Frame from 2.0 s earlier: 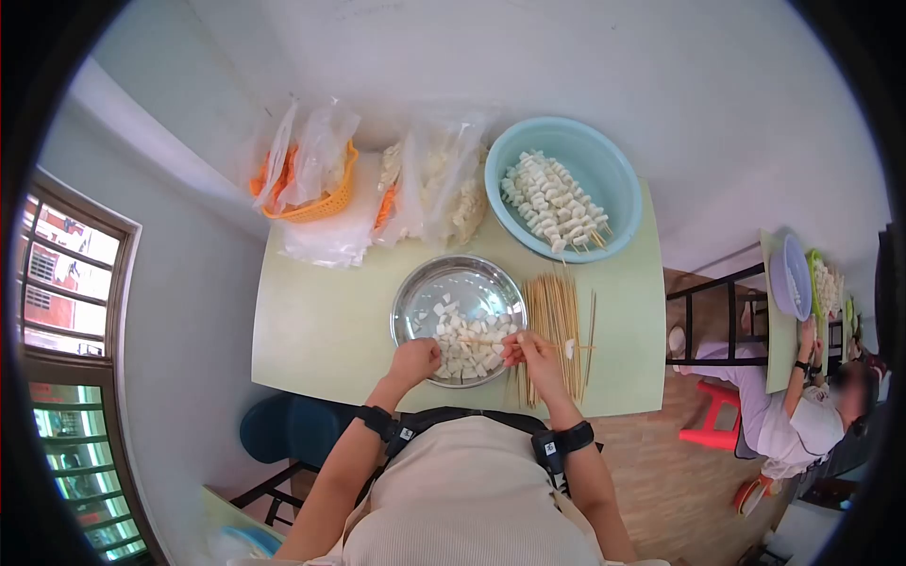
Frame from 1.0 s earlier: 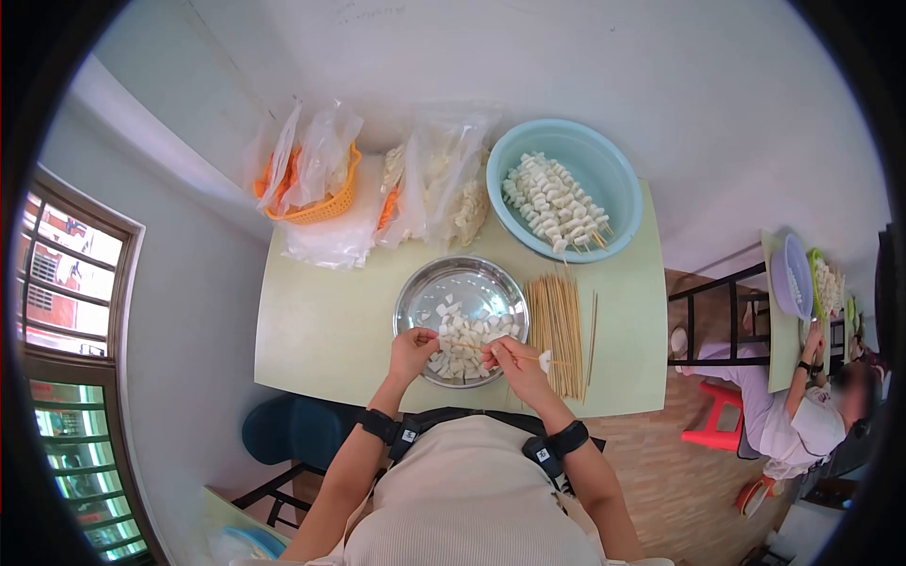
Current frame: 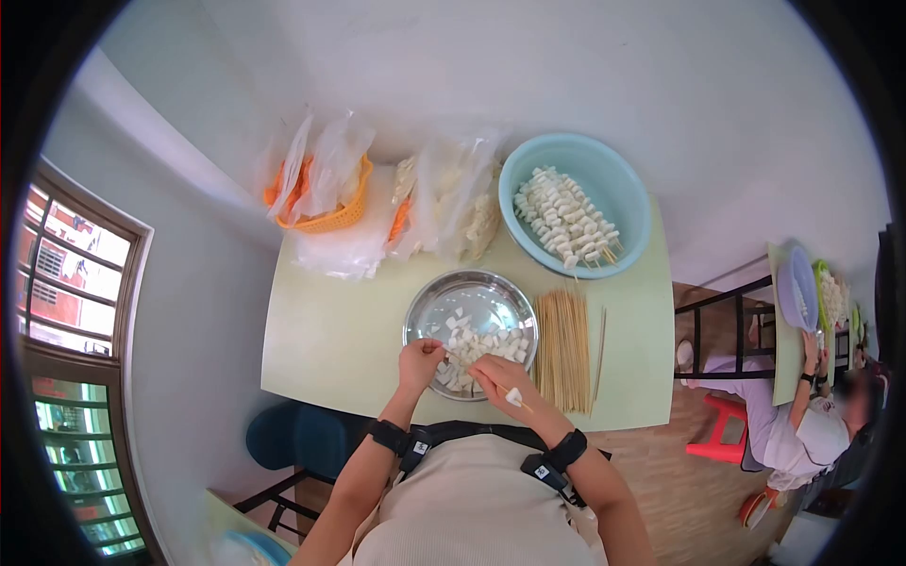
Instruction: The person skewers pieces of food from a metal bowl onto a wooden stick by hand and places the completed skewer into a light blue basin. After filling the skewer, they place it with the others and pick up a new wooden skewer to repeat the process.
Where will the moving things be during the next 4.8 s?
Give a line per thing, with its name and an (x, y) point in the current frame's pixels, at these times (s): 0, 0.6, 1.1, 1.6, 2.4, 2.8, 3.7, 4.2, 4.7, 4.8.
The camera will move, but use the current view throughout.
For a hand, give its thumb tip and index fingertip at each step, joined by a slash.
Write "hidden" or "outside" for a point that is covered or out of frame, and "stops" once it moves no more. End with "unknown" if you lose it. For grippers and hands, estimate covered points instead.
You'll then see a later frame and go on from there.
wooden skewer: (488, 381) (451, 343) (446, 339) (432, 324) (440, 317) (487, 342) (585, 369) (541, 366) (536, 375) (536, 376)
white food piece: (514, 398) hidden hidden hidden hidden hidden (616, 385) (582, 391) (575, 403) (573, 405)
white food piece: (440, 350) (423, 330) (423, 326) (459, 344) (469, 341) (514, 354) (605, 379) (569, 383) (561, 394) (559, 394)
white food piece: hidden hidden hidden hidden hidden hidden (517, 332) (478, 328) stops
left hand: (441, 350)/(439, 348) (415, 328)/(413, 322) (415, 328)/(412, 320) (457, 347)/(451, 336) (468, 347)/(464, 334) (438, 352)/(440, 352) (516, 340)/(513, 326) (480, 335)/(476, 329) stops
right hand: (476, 375)/(477, 372) (487, 377)/(487, 369) (493, 367)/(485, 378) (483, 355)/(477, 366) (491, 348)/(482, 366) (522, 355)/(513, 360) (572, 347)/(558, 351) (530, 349)/(520, 359) (520, 359)/(512, 371) (519, 360)/(511, 371)

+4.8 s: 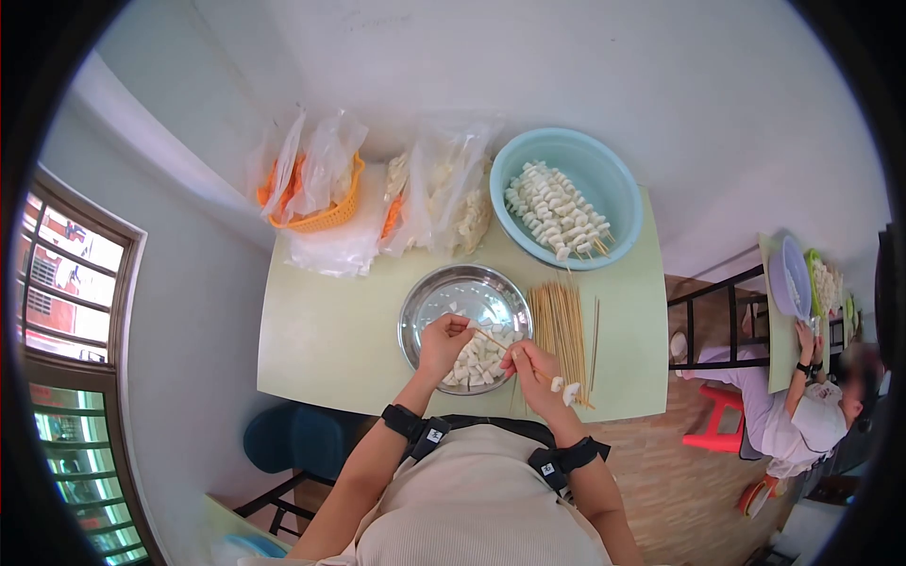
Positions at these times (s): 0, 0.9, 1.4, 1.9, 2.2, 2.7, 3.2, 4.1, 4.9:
wooden skewer: (532, 366) (498, 356) (464, 329) (466, 337) (465, 334) (476, 331) (492, 354) (519, 351) (527, 353)
white food piece: (571, 393) (536, 394) hidden hidden hidden hidden (545, 357) (563, 362) (574, 362)
white food piece: (556, 383) (526, 383) hidden hidden hidden hidden (531, 356) (549, 358) (558, 358)
white food piece: (470, 325) (484, 337) hidden hidden hidden hidden (520, 356) (539, 356) (547, 358)
left hand: (472, 332)/(467, 326) (478, 344)/(477, 334) (428, 318)/(421, 309) (456, 336)/(449, 326) (471, 343)/(465, 330) (469, 341)/(463, 325) (470, 356)/(474, 347) (442, 340)/(448, 334) (439, 338)/(449, 331)
right hand: (516, 350)/(508, 362) (490, 353)/(489, 348) (507, 346)/(499, 361) (502, 351)/(506, 384) (502, 348)/(503, 382) (511, 349)/(510, 382) (503, 354)/(492, 351) (517, 346)/(508, 353) (525, 345)/(513, 354)

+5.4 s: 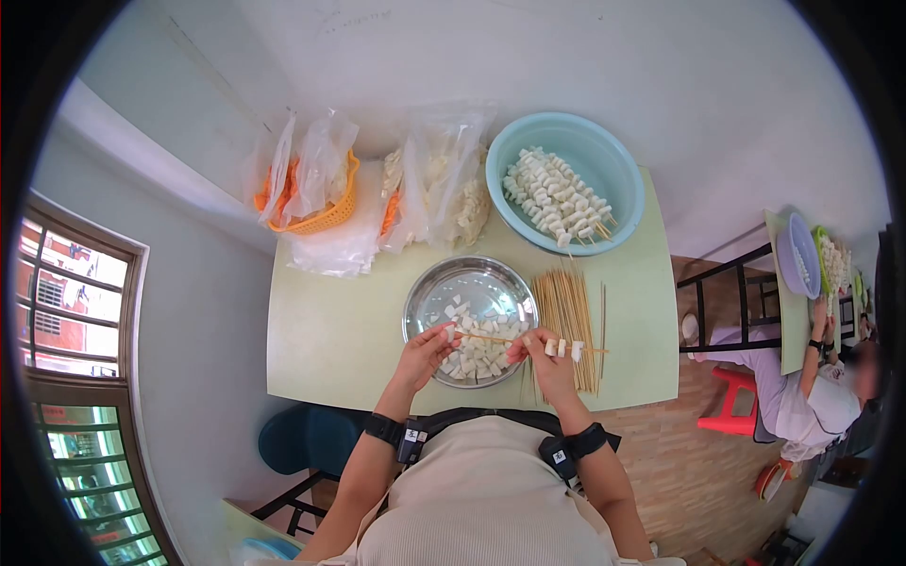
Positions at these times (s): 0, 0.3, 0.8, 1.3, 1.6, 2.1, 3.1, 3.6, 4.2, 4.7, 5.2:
wooden skewer: (529, 342) (530, 343) (496, 340) (472, 331) (463, 331) (465, 338) (489, 333) (547, 334) (542, 341) (528, 353) (494, 329)
white food piece: (578, 351) (578, 349) (552, 354) hidden hidden hidden hidden (598, 340) (590, 350) (567, 367) (535, 345)
white food piece: (562, 348) (563, 346) (537, 350) hidden hidden hidden hidden (586, 338) (577, 346) (554, 363) hidden
white food piece: (551, 347) (553, 346) (527, 347) hidden hidden hidden hidden (576, 337) (566, 346) (545, 359) hidden
white food piece: (450, 333) (452, 336) (471, 332) hidden hidden hidden hidden (561, 334) (550, 341) (530, 354) hidden
left hand: (443, 334)/(452, 327) (445, 335)/(455, 329) (461, 333)/(475, 326) (437, 328)/(447, 321) (456, 332)/(466, 328) (466, 339)/(474, 334) (449, 325)/(462, 327) (474, 346)/(474, 337) (466, 332)/(463, 325) (467, 336)/(464, 327) (459, 324)/(455, 315)
right hand: (527, 336)/(517, 344) (528, 335)/(517, 344) (502, 342)/(496, 333) (536, 323)/(506, 331) (525, 329)/(499, 335) (521, 333)/(499, 338) (541, 330)/(520, 315) (539, 328)/(527, 331) (528, 333)/(517, 337) (506, 346)/(503, 350) (500, 353)/(505, 321)

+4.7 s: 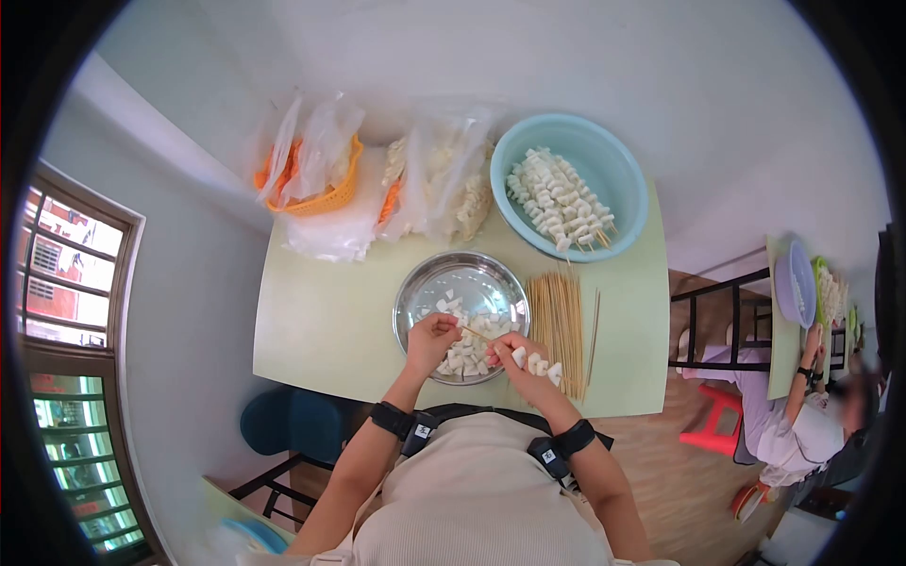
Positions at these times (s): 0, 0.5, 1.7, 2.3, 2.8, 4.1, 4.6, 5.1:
wooden skewer: (517, 355) (485, 328) (477, 333) (504, 349) (533, 342) (506, 361) (485, 345) (461, 334)
white food piece: (555, 374) (525, 348) hidden (554, 355) (574, 352) (545, 383) (523, 376) hidden
white food piece: (460, 324) (450, 308) hidden hidden hidden hidden hidden hidden
left hand: (457, 333)/(455, 323) (450, 320)/(446, 311) (458, 336)/(456, 322) (460, 350)/(466, 342) (441, 313)/(437, 305) (447, 326)/(442, 324) (464, 334)/(459, 330) (446, 326)/(441, 324)
right hand: (496, 347)/(492, 350) (488, 354)/(497, 322) (526, 336)/(504, 338) (506, 351)/(497, 345) (529, 340)/(520, 337) (494, 366)/(490, 358) (483, 359)/(485, 337) (505, 343)/(488, 335)

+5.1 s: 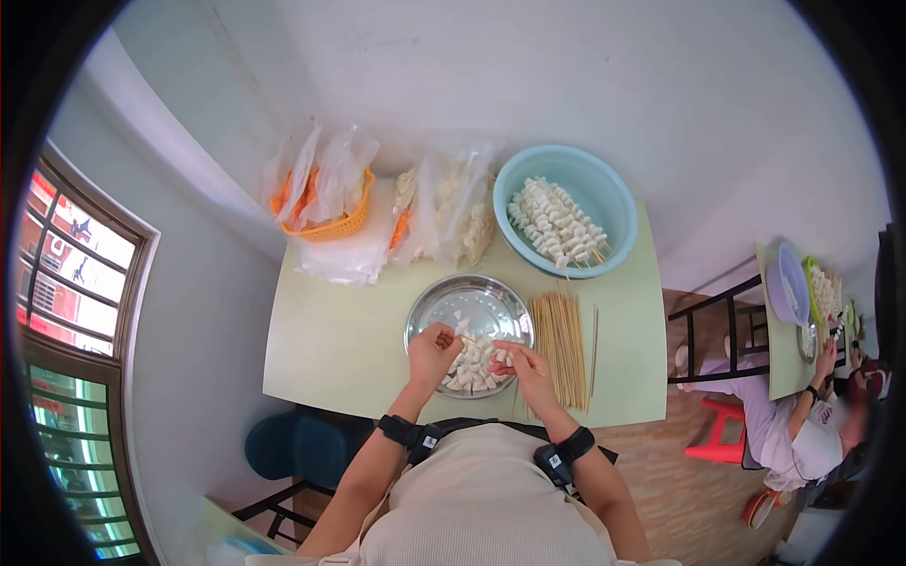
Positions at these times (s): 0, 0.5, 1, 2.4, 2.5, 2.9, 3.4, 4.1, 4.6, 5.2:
wooden skewer: (471, 347) (472, 347) (487, 344) (545, 342) (545, 345) (531, 356) (518, 357) (499, 357) (495, 355) (538, 343)
white food piece: hidden hidden hidden (586, 349) (585, 351) (573, 367) (557, 371) (533, 376) (534, 377) (585, 343)
white food piece: hidden hidden hidden (574, 347) (574, 349) (563, 364) hidden hidden (523, 370) (573, 342)
white food piece: hidden hidden hidden (566, 345) (565, 347) (554, 361) hidden hidden (513, 365) (565, 342)
white food piece: hidden hidden hidden (550, 342) (550, 346) (539, 359) hidden hidden (503, 360) (550, 345)
white food piece: hidden hidden hidden hidden hidden (465, 343) (463, 342) (479, 346) (477, 346) (524, 344)
left hand: (457, 340)/(452, 339) (470, 350)/(464, 346) (479, 347)/(477, 342) (468, 360)/(463, 355) (475, 364)/(471, 358) (462, 346)/(460, 342) (462, 347)/(459, 341) (476, 349)/(472, 344) (476, 349)/(471, 344) (447, 361)/(445, 353)
right hand: (512, 352)/(496, 346) (508, 357)/(491, 351) (528, 348)/(508, 344) (537, 342)/(529, 338) (535, 346)/(528, 341) (523, 357)/(521, 347) unknown

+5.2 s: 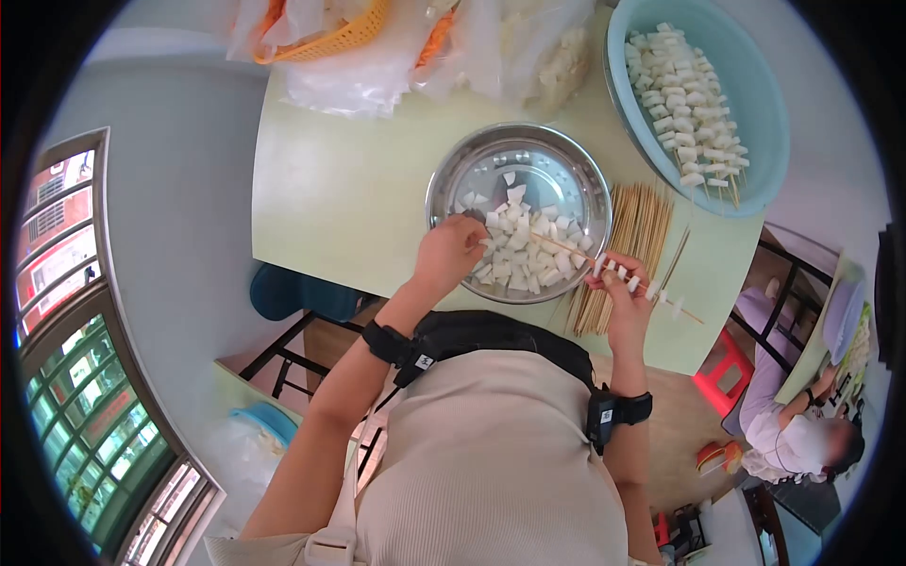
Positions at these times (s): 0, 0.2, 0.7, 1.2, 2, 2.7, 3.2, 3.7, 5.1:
wooden skewer: (617, 272) (624, 278) (591, 293) (587, 312) (587, 312) (573, 287) (556, 302) (555, 313) (552, 311)
white food piece: (677, 307) (682, 312) (657, 326) (642, 358) (641, 353) hidden hidden hidden hidden
white food piece: (662, 296) (668, 301) (641, 316) (626, 348) (625, 343) hidden hidden hidden hidden
white food piece: (653, 290) (658, 295) (628, 308) (615, 336) (614, 331) hidden hidden hidden hidden
white food piece: (633, 283) (639, 288) (607, 303) (594, 328) (592, 323) hidden hidden hidden hidden
white food piece: (621, 272) (627, 278) (594, 291) (583, 315) (581, 312) hidden hidden hidden hidden
white food piece: (610, 265) (616, 272) (583, 284) (572, 305) hidden hidden hidden hidden hidden
white food piece: (599, 265) (604, 272) (571, 282) (561, 300) (561, 297) hidden hidden hidden hidden
left hand: (484, 250)/(483, 237) (489, 263)/(488, 247) (491, 254)/(486, 241) (494, 257)/(488, 245) (500, 259)/(493, 248) (512, 272)/(508, 246) (535, 315)/(533, 294) (527, 326)/(525, 309) (533, 322)/(533, 303)
right hand: (607, 273)/(608, 258) (616, 280)/(613, 265) (578, 294)/(582, 276) (566, 317)/(571, 294) (558, 315)/(564, 287) (633, 301)/(616, 289) (629, 301)/(614, 293) (624, 302)/(611, 299) (628, 309)/(613, 303)

